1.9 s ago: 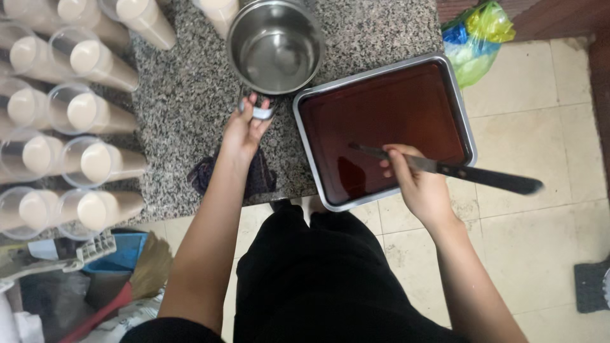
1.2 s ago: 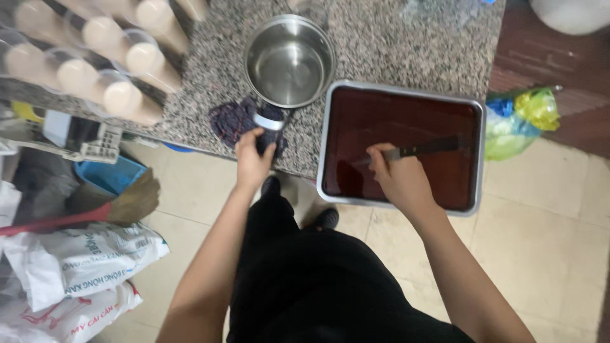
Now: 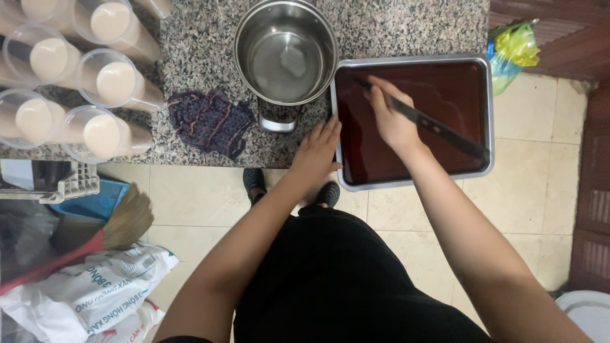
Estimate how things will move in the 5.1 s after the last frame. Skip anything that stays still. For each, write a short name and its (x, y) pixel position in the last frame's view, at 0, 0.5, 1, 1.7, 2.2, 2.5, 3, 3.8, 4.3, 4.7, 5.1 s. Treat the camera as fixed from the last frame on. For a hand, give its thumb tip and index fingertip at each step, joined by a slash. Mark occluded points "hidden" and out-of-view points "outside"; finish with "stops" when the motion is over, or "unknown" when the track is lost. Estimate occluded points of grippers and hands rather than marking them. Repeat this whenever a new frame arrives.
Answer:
long black-handled knife: (419, 118) (430, 184) (402, 107) (406, 119) (414, 143) (417, 157) (428, 202) (444, 226) (435, 200) (411, 134) (428, 199)
left hand: (339, 166)/(339, 120) (339, 170)/(338, 120) (338, 170)/(336, 120) (338, 168)/(336, 119) (338, 169)/(336, 119) (338, 169)/(337, 118) (334, 168)/(343, 118) (341, 184)/(343, 175) (337, 173)/(333, 118) (335, 172)/(330, 119) (334, 172)/(340, 128)
right hand: (374, 89)/(370, 79) (375, 153)/(366, 149) (366, 83)/(361, 74) (363, 97)/(358, 91) (368, 126)/(361, 118) (367, 140)/(363, 133) (369, 184)/(363, 178) (384, 184)/(377, 172) (385, 155)/(380, 143) (365, 97)/(361, 86) (366, 164)/(357, 162)

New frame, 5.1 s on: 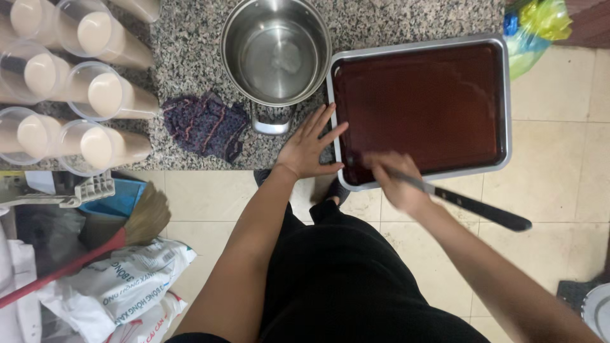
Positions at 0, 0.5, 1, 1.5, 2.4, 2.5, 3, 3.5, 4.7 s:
long black-handled knife: (440, 192) (425, 147) (414, 113) (416, 106) (444, 192) (455, 168) (445, 202) (447, 194) (452, 200)
left hand: (342, 168)/(346, 122) (341, 167)/(346, 130) (342, 166)/(344, 131) stops
right hand: (373, 159)/(364, 156) (372, 110)/(365, 100) (365, 94)/(357, 87) (369, 85)/(363, 77) (387, 174)/(379, 168) (388, 130)/(378, 123) (383, 175)/(377, 167) (381, 169)/(374, 163) (393, 166)/(383, 160)

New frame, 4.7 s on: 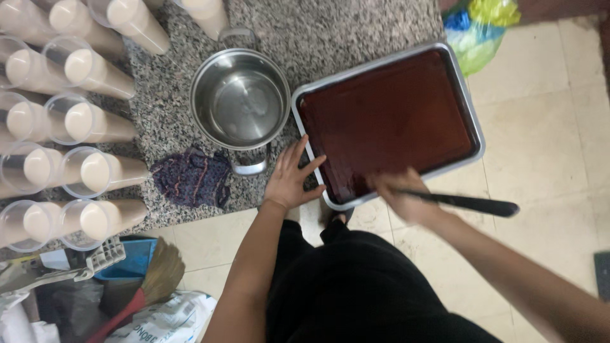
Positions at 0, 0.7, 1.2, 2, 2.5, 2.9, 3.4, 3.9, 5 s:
long black-handled knife: (440, 198) (449, 170) (446, 200) (434, 125) (463, 213) (438, 182) (457, 118) (463, 153) (442, 139)
metal tray of dark red jelly: (388, 125) (387, 123) (389, 124) (391, 123) (391, 122) (395, 125) (398, 114) (400, 109) (403, 110)
left hand: (324, 189)/(324, 156) (323, 189)/(322, 157) (324, 190)/(323, 158) (321, 189)/(322, 158) (323, 185)/(324, 156) (363, 196)/(360, 163) (378, 195)/(366, 145) (378, 193)/(371, 145) (378, 194)/(370, 147)
right hand: (377, 177)/(368, 172) (379, 162)/(370, 154) (383, 186)/(376, 178) (376, 103)/(366, 94) (401, 193)/(392, 188) (392, 191)/(387, 183) (400, 99)/(389, 86) (402, 139)/(388, 135) (390, 121)/(379, 113)

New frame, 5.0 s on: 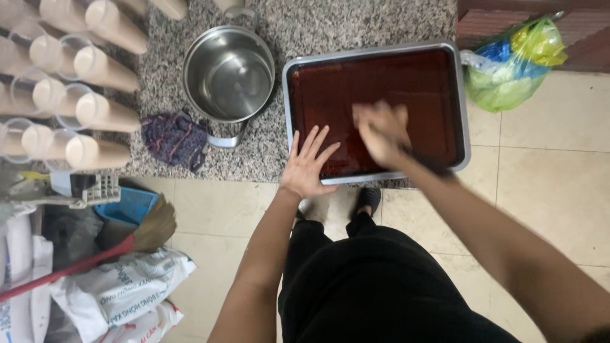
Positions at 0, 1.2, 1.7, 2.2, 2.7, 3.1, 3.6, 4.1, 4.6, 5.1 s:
long black-handled knife: (407, 151) (432, 186) (415, 140) (406, 116) (411, 87) (456, 163) (450, 181) (446, 181) (438, 161) (424, 125)
left hand: (334, 190)/(337, 143) (334, 171)/(331, 136) stops
right hand: (360, 122)/(353, 112) (381, 150)/(365, 146) (373, 109)/(366, 105) (367, 91)/(361, 87) (378, 71)/(372, 69) (382, 145)/(373, 145) (391, 163)/(381, 160) (385, 156)/(379, 153) (385, 137)/(377, 130) (388, 95)/(380, 94)

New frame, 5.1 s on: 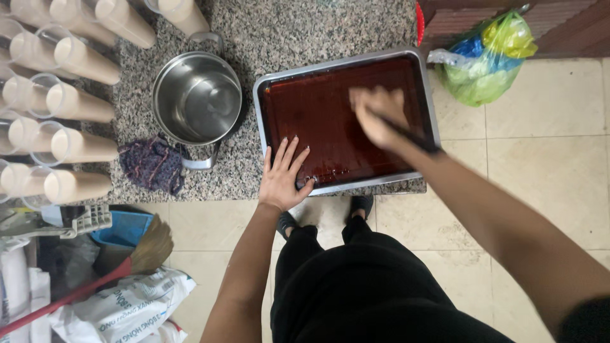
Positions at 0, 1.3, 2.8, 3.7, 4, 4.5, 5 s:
long black-handled knife: (396, 128) (437, 198) (407, 141) (438, 160) (421, 156) (427, 171) (411, 123)
left hand: (311, 183)/(306, 149) (310, 183)/(306, 149) (310, 183)/(306, 150) (310, 182)/(306, 149) (309, 183)/(306, 149) (336, 182)/(339, 151) (351, 176)/(353, 152)
right hand: (357, 102)/(351, 102) (377, 153)/(368, 148) (365, 121)/(356, 112) (386, 123)/(376, 112) (379, 122)/(369, 113) (391, 153)/(386, 148) (377, 96)/(373, 90)

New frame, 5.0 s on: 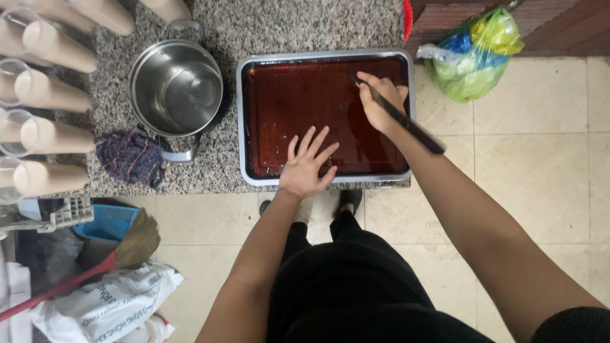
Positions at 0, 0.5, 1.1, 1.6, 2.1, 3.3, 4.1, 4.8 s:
long black-handled knife: (396, 114) (411, 119) (408, 96) (417, 115) (426, 136) (427, 101) (429, 149) (444, 125)
left hand: (334, 170)/(337, 145) (334, 171)/(337, 143) (335, 173)/(339, 145) (333, 172)/(337, 145) (332, 172)/(335, 144) (331, 170)/(334, 143) (333, 170)/(335, 143) (349, 176)/(356, 148)
right hand: (362, 86)/(358, 80) (373, 85)/(370, 74) (371, 75)/(367, 68) (377, 85)/(371, 74) (380, 96)/(375, 84) (390, 71)/(384, 64) (388, 105)/(378, 100) (408, 87)/(403, 78)

